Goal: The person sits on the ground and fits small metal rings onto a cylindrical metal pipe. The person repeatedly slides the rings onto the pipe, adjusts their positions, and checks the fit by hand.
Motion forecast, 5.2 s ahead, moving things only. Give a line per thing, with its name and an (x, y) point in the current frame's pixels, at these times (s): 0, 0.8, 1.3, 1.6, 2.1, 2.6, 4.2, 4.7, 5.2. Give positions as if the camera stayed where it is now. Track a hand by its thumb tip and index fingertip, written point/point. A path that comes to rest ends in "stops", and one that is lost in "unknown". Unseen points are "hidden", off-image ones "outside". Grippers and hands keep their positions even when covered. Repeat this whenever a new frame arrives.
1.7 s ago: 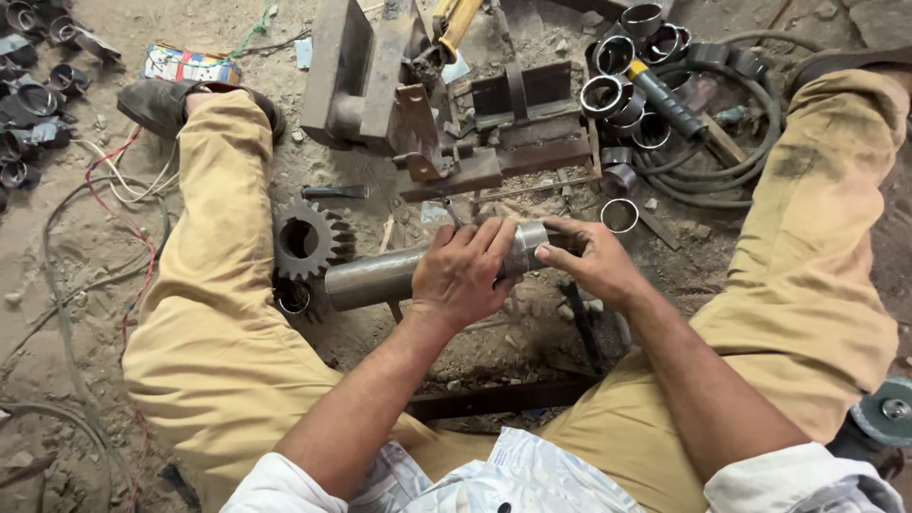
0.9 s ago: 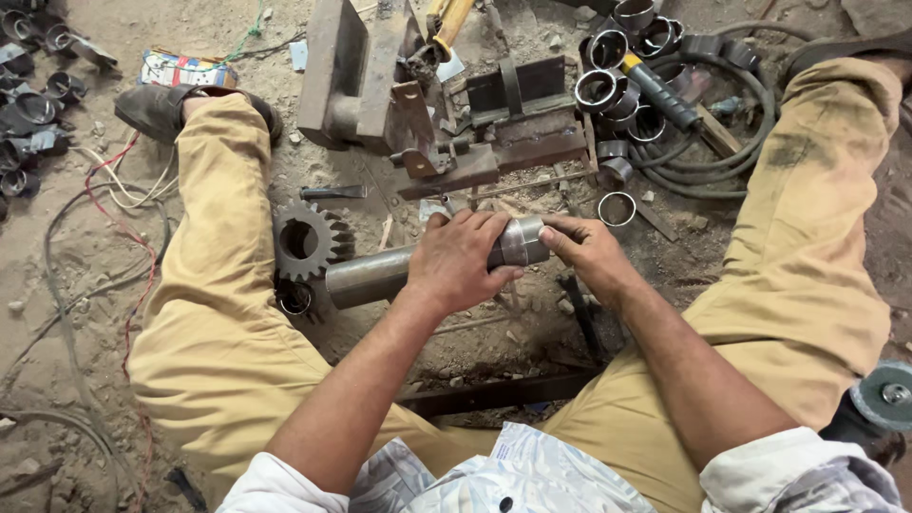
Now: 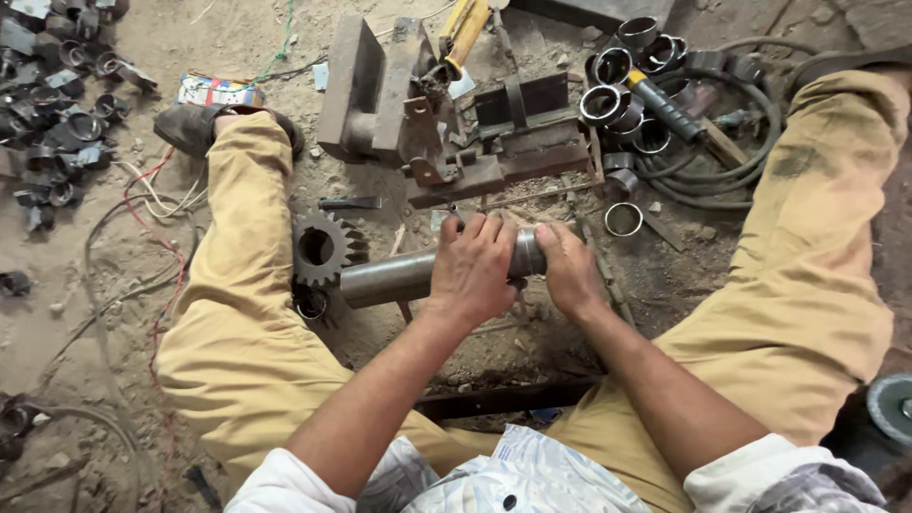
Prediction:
long steel pipe: (443, 269) (447, 268) (441, 268) (440, 264) (444, 265) (443, 264) (436, 296) (465, 263) (462, 268)
metal sleeve ring: (532, 251) (535, 254) (529, 255) (528, 253) (532, 253) (532, 251) (534, 266) (546, 238) (545, 244)
left hand: (505, 281)/(509, 230) (504, 277)/(505, 253) (498, 252)/(508, 226) (500, 263)/(510, 225) (503, 266)/(508, 233) (504, 270)/(509, 239) (494, 331)/(483, 261) (403, 314)/(392, 257) (393, 275)/(402, 263)
right hand: (543, 226)/(539, 227) (539, 239)/(545, 245) (537, 241)/(534, 240) (536, 231)/(532, 238) (540, 237)/(537, 237) (539, 238)/(536, 236) (584, 242)/(569, 244) (586, 245)/(577, 217) (601, 236)/(588, 220)

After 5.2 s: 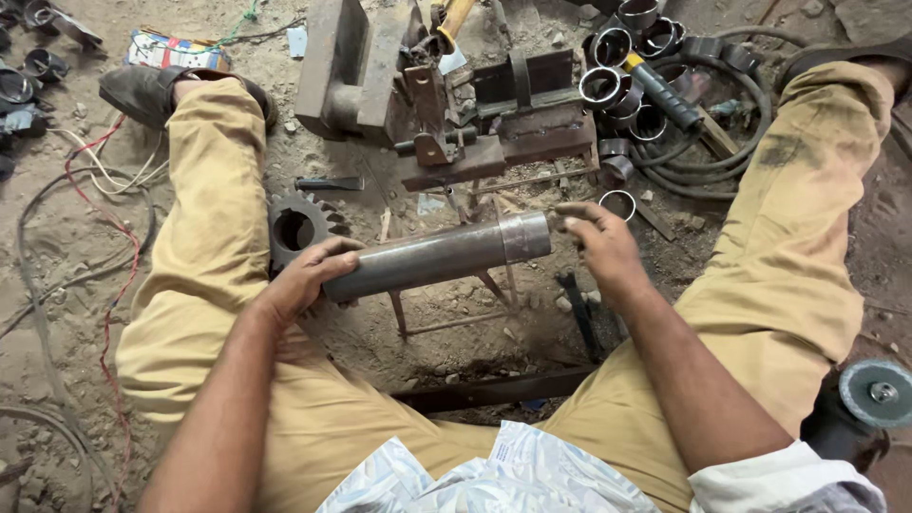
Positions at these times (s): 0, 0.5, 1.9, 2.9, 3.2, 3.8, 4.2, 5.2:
long steel pipe: (435, 256) (444, 259) (457, 269) (454, 273) (455, 272) (453, 271) (454, 272) (456, 279)
metal sleeve ring: (524, 237) (534, 240) (535, 248) (524, 252) (519, 254) (517, 253) (520, 255) (525, 266)
left hand: (359, 260)/(366, 248) (366, 261)/(371, 248) (433, 316)/(420, 250) (442, 311)/(429, 254) (447, 311)/(432, 253) (447, 309)/(432, 253) (447, 310)/(432, 255) (386, 299)/(379, 272)
right hand: (577, 231)/(564, 215) (602, 213)/(600, 204) (564, 238)/(557, 227) (532, 229)/(532, 219) (535, 241)/(534, 226) (538, 245)/(536, 234) (532, 230)/(532, 221) (536, 243)/(538, 235)

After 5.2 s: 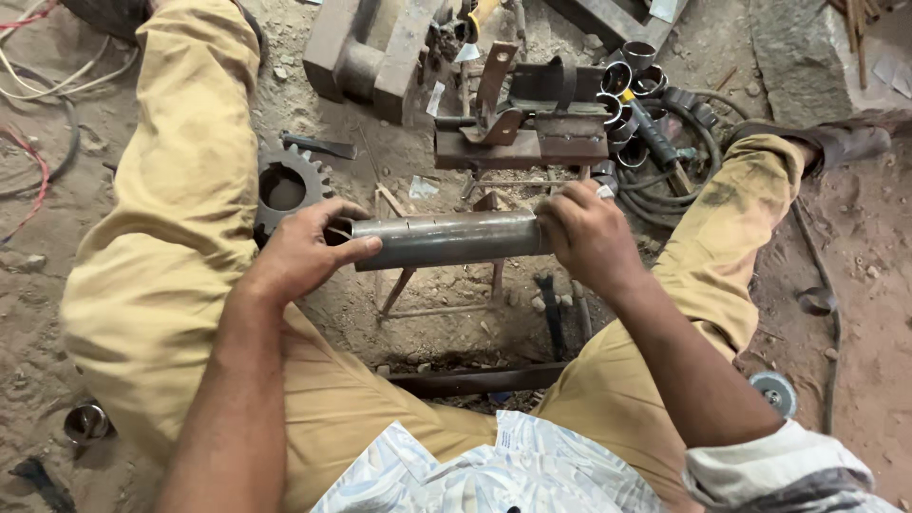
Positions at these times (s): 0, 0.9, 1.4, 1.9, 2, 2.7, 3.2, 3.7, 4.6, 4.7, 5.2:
long steel pipe: (459, 238) (461, 233) (459, 235) (456, 230) (455, 231) (457, 229) (457, 231) (454, 230) (459, 231) (459, 232) (481, 233)
left hand: (377, 247)/(366, 217) (378, 238)/(363, 217) (383, 259)/(367, 212) (379, 238)/(362, 205) (380, 255)/(365, 206) (379, 255)/(365, 208) (377, 255)/(364, 207) (377, 256)/(364, 207) (380, 246)/(362, 204) (379, 241)/(362, 206) (400, 229)/(372, 182)
right hand: (541, 216)/(543, 210) (546, 214)/(543, 204) (538, 206)/(538, 198) (540, 204)/(538, 198) (536, 199)/(534, 194) (539, 206)/(538, 199) (537, 204)/(537, 197) (540, 212)/(538, 205) (554, 227)/(546, 215) (552, 241)/(545, 229) (634, 199)/(622, 201)

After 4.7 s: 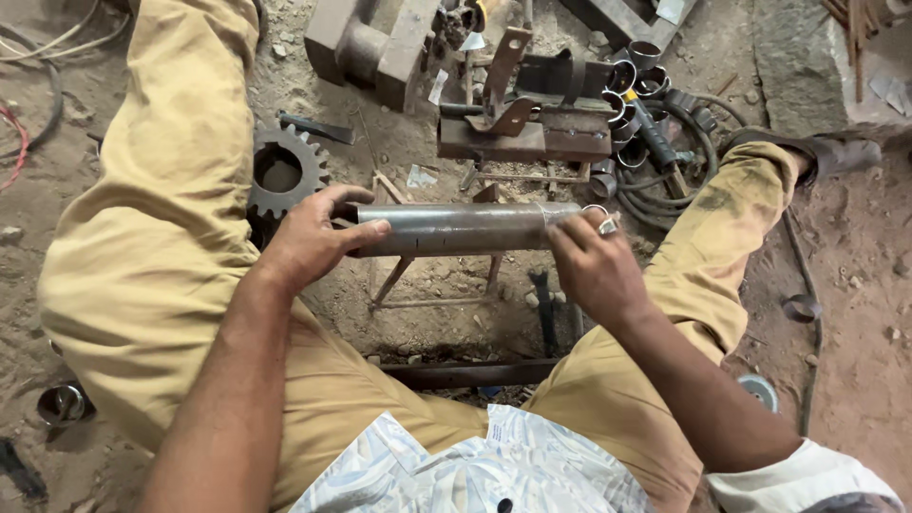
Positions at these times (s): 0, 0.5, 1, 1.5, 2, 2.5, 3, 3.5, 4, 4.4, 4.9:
long steel pipe: (465, 228) (487, 229) (467, 204) (467, 210) (479, 212) (481, 213) (479, 211) (477, 215) stops
left hand: (386, 232)/(370, 197) (409, 220)/(383, 172) (529, 224)/(553, 173) (533, 220)/(543, 189) (517, 252)/(508, 209) (523, 248)/(528, 194) (522, 248)/(540, 187) (524, 250)/(538, 189) (527, 260)/(547, 185) (532, 261)/(544, 185) (528, 259)/(538, 191)
right hand: (556, 242)/(550, 229) (638, 204)/(626, 206) (575, 186)/(545, 205) (570, 184)/(552, 189) (586, 203)/(569, 201) (585, 203)/(567, 206) (583, 205)/(564, 208) (586, 202)/(566, 206) (577, 206)/(557, 208) stops

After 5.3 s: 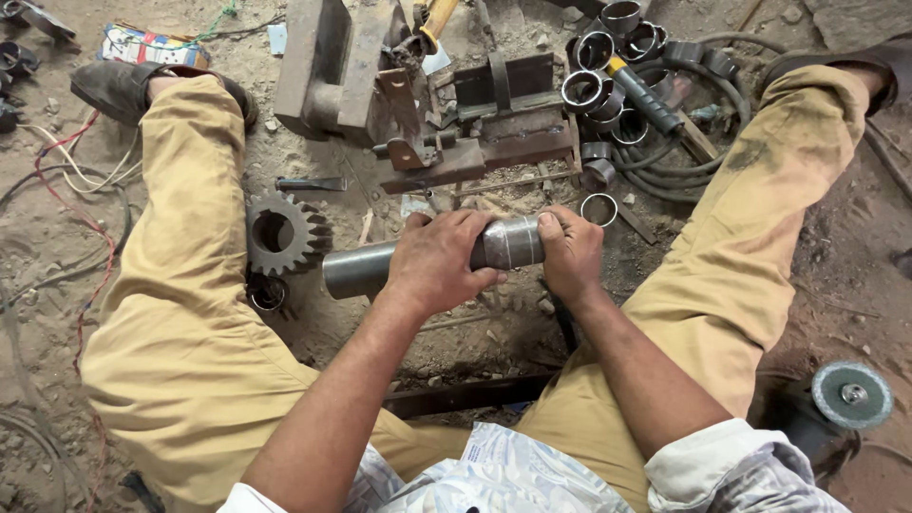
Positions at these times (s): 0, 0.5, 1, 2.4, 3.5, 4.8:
metal sleeve ring: (529, 239) (529, 238) (530, 236) (529, 237) (522, 247) (509, 243)
left hand: (503, 283)/(492, 220) (506, 280)/(491, 219) (507, 280)/(492, 220) (506, 280)/(490, 222) (363, 317)/(350, 256) (375, 320)/(359, 261)
right hand: (545, 216)/(537, 221) (547, 215)/(537, 218) (549, 215)/(535, 219) (548, 214)/(536, 220) (612, 226)/(605, 213) (493, 235)/(483, 222)

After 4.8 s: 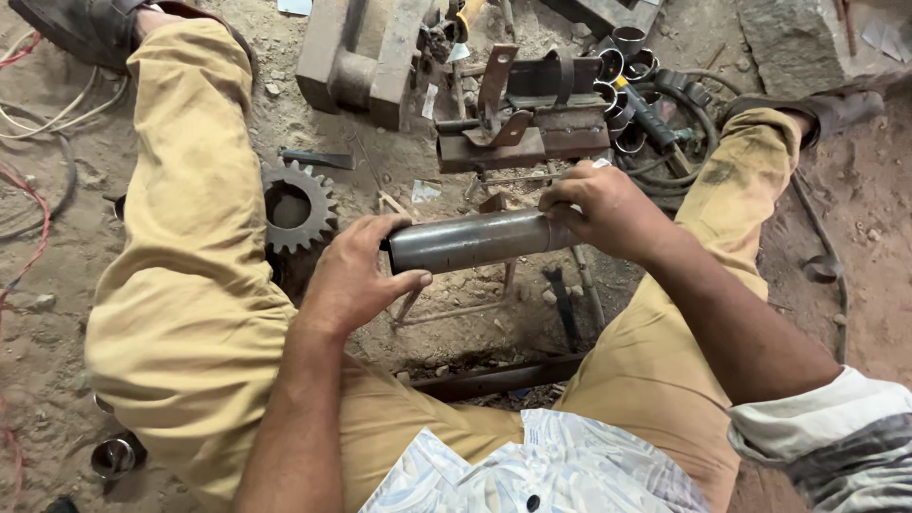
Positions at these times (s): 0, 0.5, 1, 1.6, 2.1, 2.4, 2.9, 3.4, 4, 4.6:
metal sleeve ring: (567, 225) (562, 229) (563, 227) (569, 223) (575, 241) (579, 240) (573, 237) (571, 234) stops
left hand: (428, 285)/(407, 224) (430, 238)/(405, 229) (404, 212)/(402, 233) (413, 258)/(394, 228) (412, 241)/(399, 246) (428, 280)/(407, 232) (415, 263)/(398, 243) (417, 269)/(404, 233) (420, 279)/(405, 231) (420, 280)/(406, 228)
right hand: (552, 216)/(544, 203) (544, 218)/(540, 207) (546, 230)/(549, 220) (554, 229)/(554, 219) (562, 233)/(565, 225) (562, 236)/(563, 229) (556, 243)/(560, 235) (557, 224)/(557, 216) stops

